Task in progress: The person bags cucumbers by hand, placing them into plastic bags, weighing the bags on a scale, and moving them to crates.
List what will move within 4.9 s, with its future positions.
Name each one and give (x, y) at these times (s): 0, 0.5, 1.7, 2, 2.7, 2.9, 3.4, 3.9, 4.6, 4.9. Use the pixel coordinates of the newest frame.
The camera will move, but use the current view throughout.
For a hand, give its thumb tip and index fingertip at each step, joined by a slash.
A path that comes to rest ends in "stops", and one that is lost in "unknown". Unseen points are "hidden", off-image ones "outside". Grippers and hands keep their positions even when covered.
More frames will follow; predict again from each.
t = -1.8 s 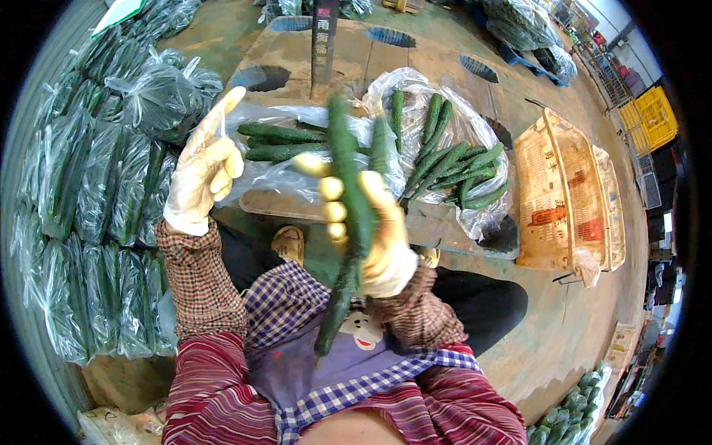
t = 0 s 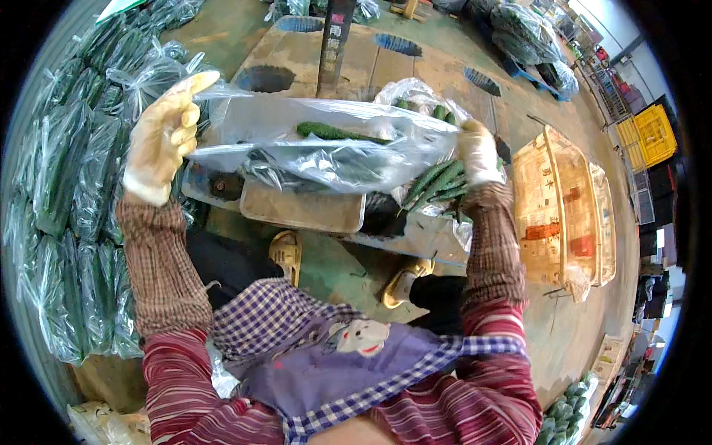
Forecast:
clear bluish plastic bag: (328, 142) (308, 141) (362, 141) (358, 137) (308, 147) (302, 148) (330, 146) (342, 144) (344, 137) (348, 135)
pair of green cucumbers: (343, 135) (316, 135) hidden hidden hidden hidden hidden hidden hidden hidden
pair of green cucumbers: (428, 184) (428, 184) (428, 184) (439, 165) (445, 67) (272, 125) (308, 145) stops
pair of green cucumbers: hidden hidden (472, 177) (472, 177) (472, 177) (472, 177) (475, 175) (460, 179) stops
left hand: (185, 90)/(208, 73) (244, 158)/(255, 98) (301, 89)/(284, 64) (312, 96)/(297, 69) (222, 98)/(219, 71) (173, 104)/(178, 68) (234, 89)/(214, 59) (277, 88)/(260, 55) (280, 94)/(258, 64) (286, 90)/(265, 59)
right hand: (459, 129)/(463, 120) (348, 133)/(348, 129) (432, 180)/(444, 186) (407, 179)/(442, 189) (371, 128)/(382, 72) (303, 162)/(305, 114) (452, 166)/(480, 176) (452, 193)/(469, 187) (441, 181)/(481, 191) (444, 189)/(479, 197)

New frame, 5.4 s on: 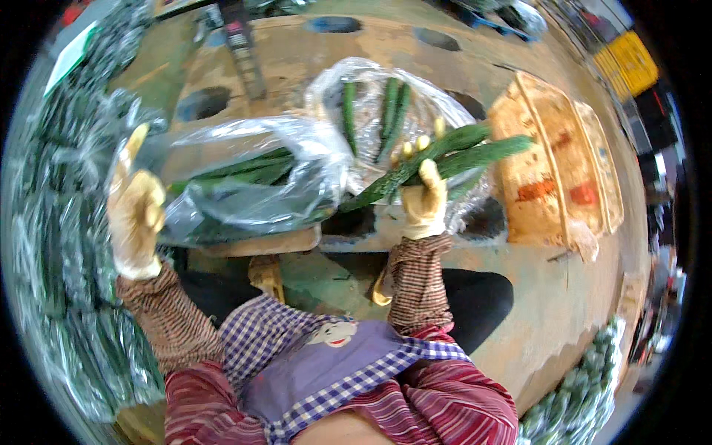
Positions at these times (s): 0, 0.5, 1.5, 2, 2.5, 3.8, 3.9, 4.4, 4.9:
clear bluish plastic bag: (245, 180) (202, 196) (264, 162) (212, 187) (164, 233) (193, 207) (191, 209) (193, 207) (177, 227)
pair of green cucumbers: (439, 161) (229, 181) (255, 164) hidden hidden hidden hidden hidden hidden
bunch of green cucumbers: (422, 152) (422, 152) (435, 149) (515, 116) (170, 166) (233, 178) (232, 185) (239, 187) (227, 195)
left hand: (144, 170)/(139, 133) (76, 223)/(80, 170) (167, 146)/(150, 112) (146, 177)/(141, 139) (89, 236)/(94, 174) (105, 202)/(109, 165) (102, 204)/(105, 166) (103, 194)/(105, 158) (109, 207)/(119, 173)
right hand: (421, 165)/(436, 131) (271, 174)/(254, 145) (417, 153)/(448, 154) (502, 124)/(507, 97) (205, 222)/(171, 154) (272, 182)/(247, 166) (269, 187)/(242, 173) (284, 256)/(267, 252) (235, 192)/(227, 163)

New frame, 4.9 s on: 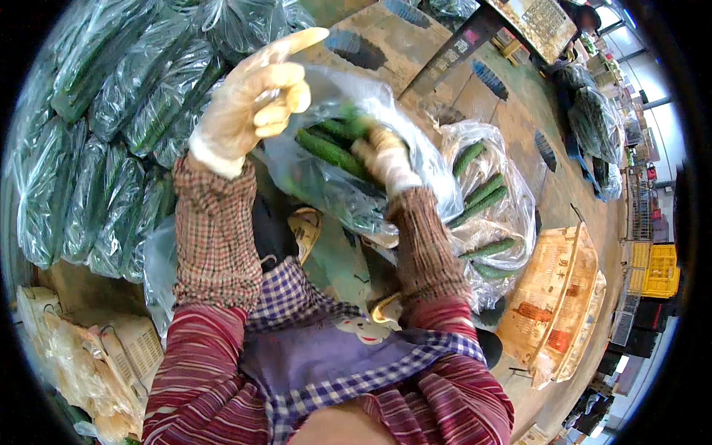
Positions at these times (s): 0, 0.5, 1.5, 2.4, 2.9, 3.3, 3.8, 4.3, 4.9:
clear bluish plastic bag: (350, 156) (412, 117) (425, 143) (397, 177) (431, 145) (390, 141) (396, 144) (450, 161) (416, 140)
pair of green cucumbers: (489, 259) (489, 259) (489, 259) (489, 259) (489, 259) (494, 257) (490, 271) (564, 309) (425, 130)
left hand: (294, 65)/(315, 43) outside (314, 73)/(309, 37) (302, 54)/(334, 26) (321, 33)/outside (324, 34)/(335, 49) (346, 42)/(366, 41) (396, 59)/(395, 16) (285, 26)/outside
right hand: (357, 151)/(368, 122) (539, 125)/(539, 94) (339, 250)/(345, 246) (526, 334)/(525, 291) (530, 253)/(528, 259) (479, 251)/(481, 251) (485, 259)/(482, 263) (569, 308)/(576, 286) (405, 154)/(423, 131)

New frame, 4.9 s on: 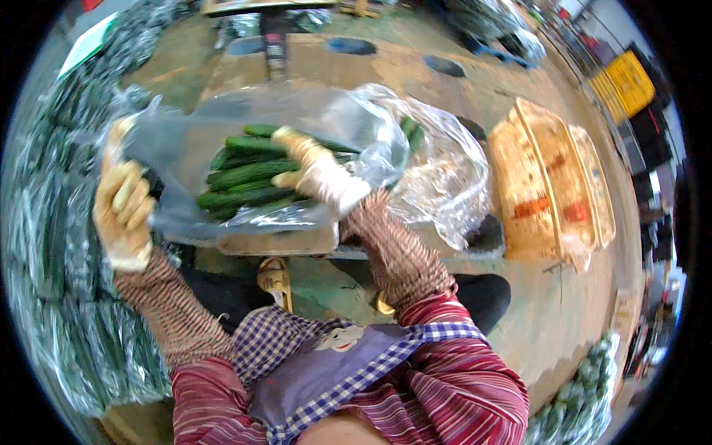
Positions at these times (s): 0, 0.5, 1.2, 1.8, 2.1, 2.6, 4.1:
clear bluish plastic bag: (261, 165) (260, 181) (259, 182) (240, 180) (264, 184) (247, 204) (254, 174)
pair of green cucumbers: (411, 136) (406, 142) (476, 140) (250, 172) hidden hidden hidden
curved green cucumber: (368, 133) (368, 133) (368, 133) (368, 133) (372, 137) (395, 141) (274, 186)
left hand: (119, 172)/(122, 128) (126, 173)/(135, 178) (153, 168)/(142, 128) (107, 193)/(108, 148) (107, 188)/(111, 155) (113, 189)/(116, 172) (130, 176)/(144, 128)
right hand: (279, 175)/(283, 146) (384, 158)/(423, 151) (494, 168)/(469, 88) (281, 181)/(274, 160) (381, 139)/(379, 139) (387, 154)/(386, 155) (325, 189)/(314, 166)

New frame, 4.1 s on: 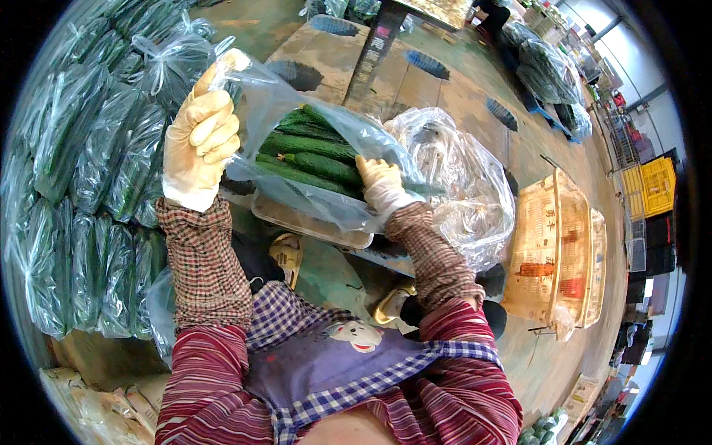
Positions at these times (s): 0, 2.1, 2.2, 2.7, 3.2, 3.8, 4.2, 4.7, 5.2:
clear bluish plastic bag: (317, 150) (321, 166) (321, 160) (324, 160) (337, 169) (337, 159) (324, 169) (343, 191) (332, 160)
crumpled whitish plastic liner bag: (454, 184) (521, 199) (599, 238) (568, 255) stops
left hand: (209, 99)/(238, 57) (248, 73)/(239, 48) (251, 72)/(241, 47) (269, 72)/(257, 45) (265, 96)/(251, 67) (254, 99)/(255, 80) (276, 155)/(272, 142) (257, 162)/(270, 150) (321, 191)/(327, 163)
right hand: (365, 186)/(361, 162) (568, 213)/(564, 210) (608, 245)/(604, 243) (515, 227)/(510, 224) (355, 255)/(353, 245) (538, 230)/(529, 220) (395, 202)/(447, 160) (448, 194)/(445, 200) (442, 207)/(436, 199)

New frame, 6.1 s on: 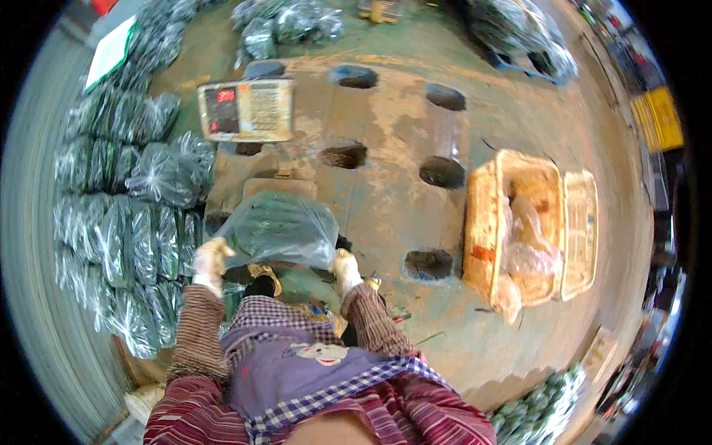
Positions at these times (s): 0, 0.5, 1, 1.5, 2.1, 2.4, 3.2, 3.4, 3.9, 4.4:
clear bluish plastic bag: (281, 230) (385, 286) (406, 297) (439, 275) (400, 140) (352, 121) (448, 68) (459, 78) (458, 84) (458, 84)
left hand: (233, 249)/(239, 255) (377, 312)/(376, 323) (431, 324)/(417, 323) (486, 216)/(473, 227) (432, 87)/(429, 96) (374, 32)/(377, 38) (461, 26)/(457, 26) (471, 41)/(464, 44) (354, 66)/(359, 70) (368, 186)/(369, 192)
right hand: (331, 257)/(328, 257) (447, 326)/(447, 319) (473, 354)/(468, 358) (510, 317)/(500, 315) (512, 170)/(511, 171) (522, 247)/(521, 248) (516, 197)/(517, 198) (525, 212)/(522, 216) (538, 134)/(536, 136) (521, 70)/(521, 73)

